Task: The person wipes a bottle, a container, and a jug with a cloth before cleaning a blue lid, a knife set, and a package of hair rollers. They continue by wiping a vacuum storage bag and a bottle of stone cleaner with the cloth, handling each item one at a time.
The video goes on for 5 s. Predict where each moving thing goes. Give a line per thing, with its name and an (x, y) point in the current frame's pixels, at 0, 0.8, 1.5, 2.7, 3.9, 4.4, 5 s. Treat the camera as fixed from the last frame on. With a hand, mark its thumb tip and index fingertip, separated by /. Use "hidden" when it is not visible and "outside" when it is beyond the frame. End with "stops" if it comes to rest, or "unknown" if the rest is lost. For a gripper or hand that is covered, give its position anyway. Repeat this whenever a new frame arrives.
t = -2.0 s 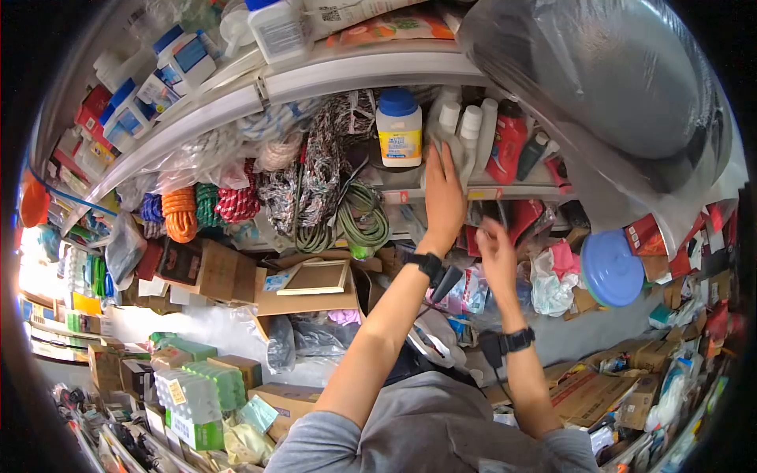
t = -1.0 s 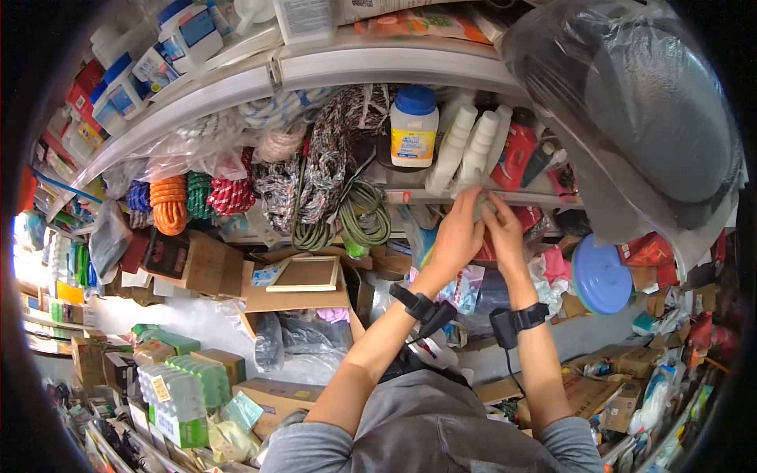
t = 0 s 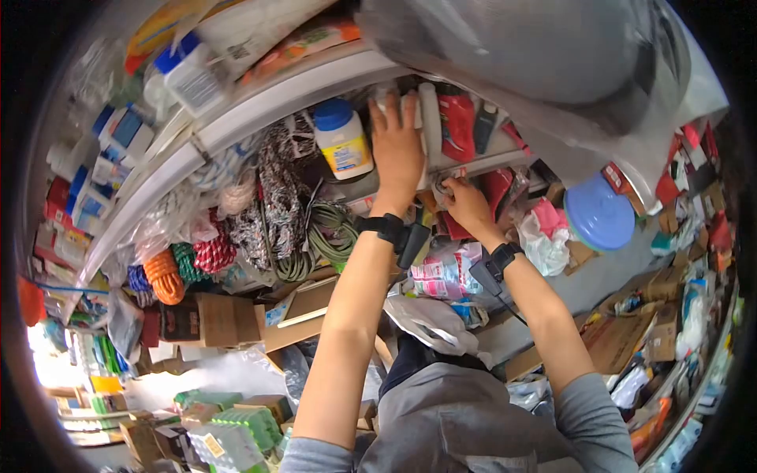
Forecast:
grey wiping cloth: (444, 188) (602, 183) (517, 334) (628, 228) (628, 212) (628, 195) (610, 210)
white plastic bottle: (381, 121) (393, 146) (402, 167) hidden hidden hidden hidden
white plastic bottle: (415, 132) (426, 167) (429, 154) hidden hidden hidden hidden
left hand: (418, 130)/(411, 94) (418, 129)/(402, 102) (429, 129)/(427, 96) (401, 150)/(383, 133) (491, 256)/(480, 235) (629, 201)/(623, 198) (613, 213)/(607, 212)
right hand: (447, 195)/(448, 182) (599, 201)/(613, 191) (522, 341)/(527, 334) (627, 233)/(633, 229) (633, 214)/(632, 209) (634, 203)/(632, 195) (672, 143)/(675, 135)

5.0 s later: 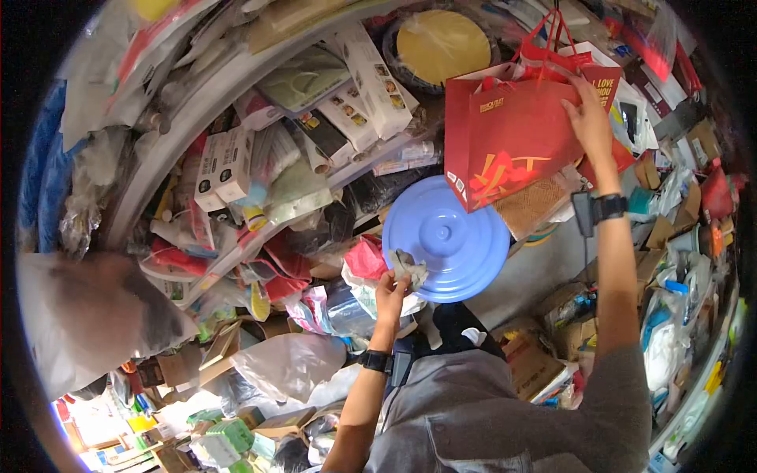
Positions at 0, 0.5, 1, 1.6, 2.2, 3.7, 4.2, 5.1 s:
grey wiping cloth: (408, 268) (474, 222) (492, 202) (433, 182) (417, 188) (401, 298) (323, 367) (313, 355)
left hand: (407, 276)/(405, 270) (470, 226)/(467, 217) (494, 207)/(486, 197) (426, 193)/(426, 182) (411, 194)/(414, 187) (411, 316)/(412, 311) (321, 377)/(314, 371) (307, 361)/(303, 355)
right hand: (567, 98)/(574, 76) (581, 100)/(589, 92) (582, 102)/(587, 89) (506, 235)/(509, 222) (500, 260)/(503, 252) (437, 252)/(438, 244) (235, 188)/(249, 190) (302, 112)/(305, 122)

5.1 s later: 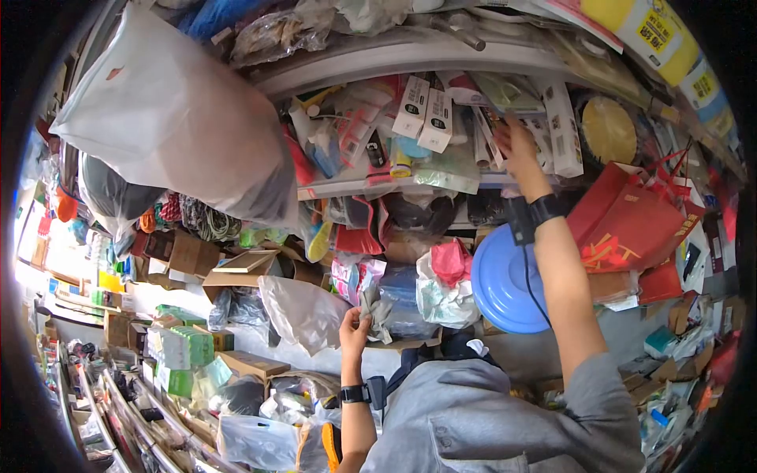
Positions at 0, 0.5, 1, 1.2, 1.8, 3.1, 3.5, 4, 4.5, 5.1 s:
grey wiping cloth: (376, 315) (375, 314) (383, 307) (393, 307) (448, 318) (454, 334) (480, 325) (489, 323) (492, 329) (472, 305)
packaged green knife set: (509, 92) (508, 90) (538, 127) (554, 157) (528, 274) (500, 294) (519, 281) (524, 282) stops
left hand: (369, 317)/(365, 310) (366, 319)/(362, 312) (375, 305)/(373, 297) (383, 301)/(384, 293) (464, 287)/(473, 280) (456, 314)/(459, 310) (485, 305)/(486, 303) (494, 307)/(492, 307) (497, 313)/(489, 309) (483, 306)/(475, 299)
right hand: (507, 113)/(500, 122) (512, 102)/(507, 102) (553, 159)/(549, 144) (583, 198)/(580, 176) (590, 268)/(580, 246) (514, 314)/(516, 300) (537, 295)/(532, 284) (541, 287)/(534, 282) (540, 290)/(548, 275) (503, 118)/(495, 114)

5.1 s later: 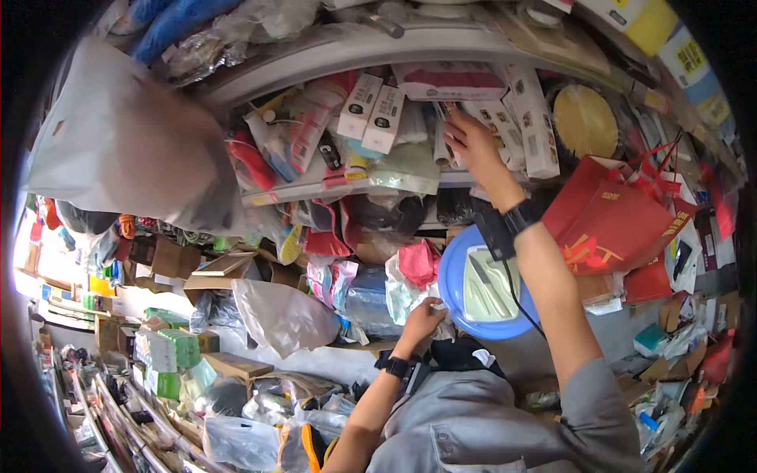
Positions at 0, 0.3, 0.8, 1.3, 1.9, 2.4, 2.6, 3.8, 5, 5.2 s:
grey wiping cloth: (435, 310) (411, 326) (404, 324) (455, 221) hidden hidden hidden (478, 339) (464, 325) (458, 322)
pink and purple hair roller package: (450, 80) (454, 84) (453, 83) (451, 88) (450, 176) (467, 203) (469, 216) (559, 285) (591, 300) (597, 301)
left hand: (446, 312)/(439, 303) (410, 315)/(407, 309) (401, 308)/(399, 304) (438, 196)/(438, 189) (423, 242)/(428, 236) (434, 266)/(432, 251) (436, 272)/(436, 260) (491, 313)/(494, 305) (475, 298)/(479, 297) (468, 296)/(472, 295)
right hand: (457, 112)/(452, 108) (428, 99)/(430, 89) (453, 83)/(444, 84) (471, 92)/(460, 90) (468, 235)/(463, 214) (482, 266)/(474, 240) (507, 255)/(493, 235) (571, 311)/(577, 299) (597, 313)/(588, 313) (603, 317)/(598, 317)

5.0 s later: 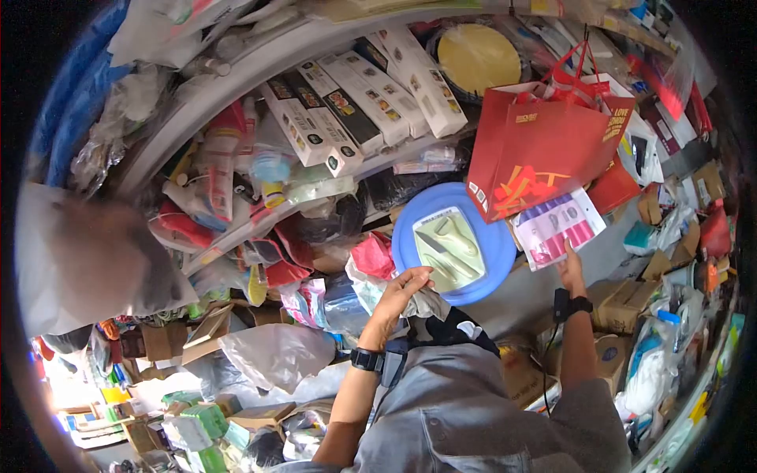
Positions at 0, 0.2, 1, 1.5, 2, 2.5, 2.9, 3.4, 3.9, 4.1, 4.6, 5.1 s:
grey wiping cloth: (427, 304) (420, 304) (405, 307) (400, 306) (397, 304) (386, 303) (387, 302) (361, 314) (346, 319) (352, 314) (360, 212) (361, 191)
pink and purple hair roller package: (557, 227) (563, 227) (548, 72) (527, 68) stops
long white box with black label: (296, 121) (296, 121) (296, 121) (296, 121) (296, 121) (296, 121) (296, 121) (294, 124) (310, 109) (342, 108) (388, 105) (367, 100)
long white box with black label: (331, 138) (331, 138) (331, 138) (331, 138) (331, 138) (331, 138) (331, 138) (331, 138) (331, 138) (331, 138) (331, 138) (312, 134)
long white box with food pictures: (423, 83) (423, 83) (423, 83) (423, 83) (419, 80) (415, 73) (368, 79) (358, 86) stops
left hand: (425, 274)/(432, 271) (418, 275)/(425, 272) (396, 279)/(405, 274) (386, 279)/(397, 274) (385, 277)/(395, 273) (366, 272)/(378, 270) (370, 274)/(379, 267) (335, 291)/(346, 283) (317, 298)/(330, 291) (325, 288)/(335, 282) (344, 185)/(340, 183) (336, 158)/(337, 172)
right hand: (568, 238)/(560, 241) (575, 240)/(571, 241) (575, 83)/(571, 82) (561, 80)/(556, 80) (438, 131)/(471, 102) (437, 98)/(455, 95) (390, 103)/(414, 84) (298, 172)/(307, 122) (319, 129)/(342, 125) (358, 137)/(364, 141) (404, 171)/(424, 136) (387, 150)/(403, 111)

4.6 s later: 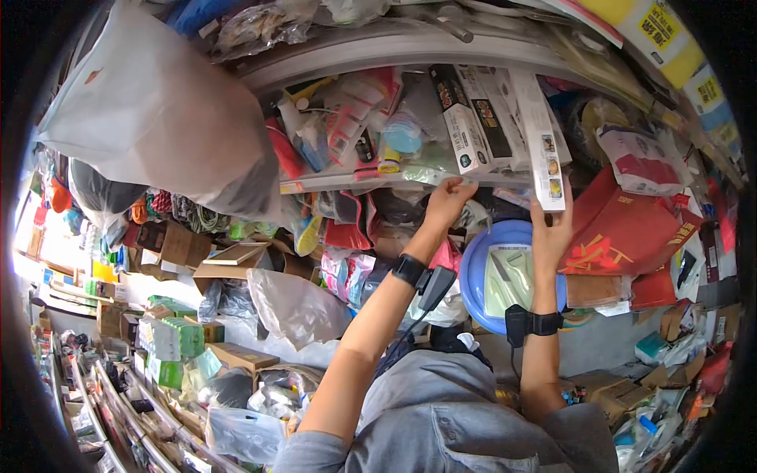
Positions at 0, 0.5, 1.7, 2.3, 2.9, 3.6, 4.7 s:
grey wiping cloth: (473, 215) (480, 197) (463, 169) (437, 244) (427, 281) (434, 288) hidden
silver textured flat package: (420, 106) (420, 106) (443, 114) (456, 164) (463, 205) (470, 221) (556, 187)
long white box with black label: (539, 140) (525, 126) (525, 114) stops
long white box with black label: (464, 132) (468, 128) (497, 117) stops
left hand: (474, 185)/(464, 181) (474, 159)/(464, 171) (450, 140)/(442, 148) (422, 219)/(429, 223) (418, 249)/(424, 243) (433, 260)/(435, 255) (427, 140)/(388, 120)
right hand: (537, 200)/(561, 180) (528, 176)/(554, 152) (526, 153)/(552, 126) (496, 203)/(495, 188) (478, 229)/(480, 215) (476, 241)/(483, 226) (584, 197)/(577, 189)

